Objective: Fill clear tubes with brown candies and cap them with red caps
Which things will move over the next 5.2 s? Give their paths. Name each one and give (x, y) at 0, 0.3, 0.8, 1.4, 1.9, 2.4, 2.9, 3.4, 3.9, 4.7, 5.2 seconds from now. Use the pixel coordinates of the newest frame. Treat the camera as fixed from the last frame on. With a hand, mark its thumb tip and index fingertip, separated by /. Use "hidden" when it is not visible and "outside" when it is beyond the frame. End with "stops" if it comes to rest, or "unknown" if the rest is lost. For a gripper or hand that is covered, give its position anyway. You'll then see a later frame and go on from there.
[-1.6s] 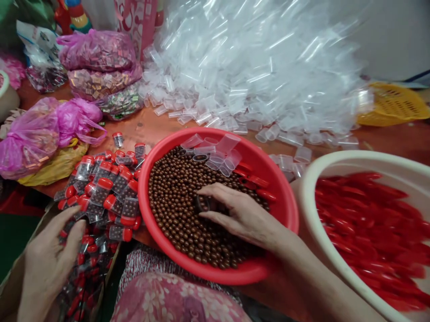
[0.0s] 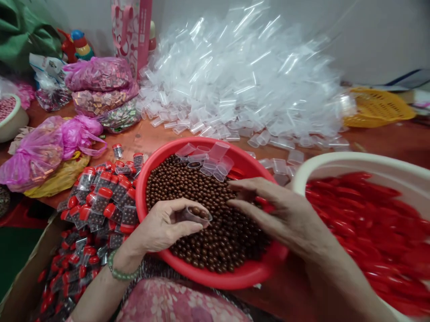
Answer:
clear tube of brown candies: (196, 216) (199, 219) (191, 215) (182, 206) (186, 211) (187, 220) (189, 223) (188, 219) (188, 215) (188, 215) (184, 216)
red cap: hidden (244, 189) (222, 197) (213, 211) (219, 212) (226, 213) (200, 199) (201, 201) (192, 203) (191, 204) (187, 206)
left hand: (208, 227)/(210, 215) (213, 230)/(213, 220) (210, 234)/(206, 210) (199, 215)/(196, 202) (203, 222)/(199, 213) (195, 231)/(200, 208) (196, 229)/(209, 211) (195, 222)/(206, 215) (199, 222)/(207, 217) (203, 220)/(200, 220) (203, 222)/(195, 219)
right hand: (230, 200)/(225, 185) (249, 195)/(239, 192) (232, 202)/(224, 195) (217, 213)/(213, 205) (213, 217)/(194, 208) (219, 215)/(219, 209) (201, 198)/(202, 195) (202, 204)/(202, 200) (192, 204)/(193, 202) (194, 206)/(193, 205) (191, 212)/(187, 208)

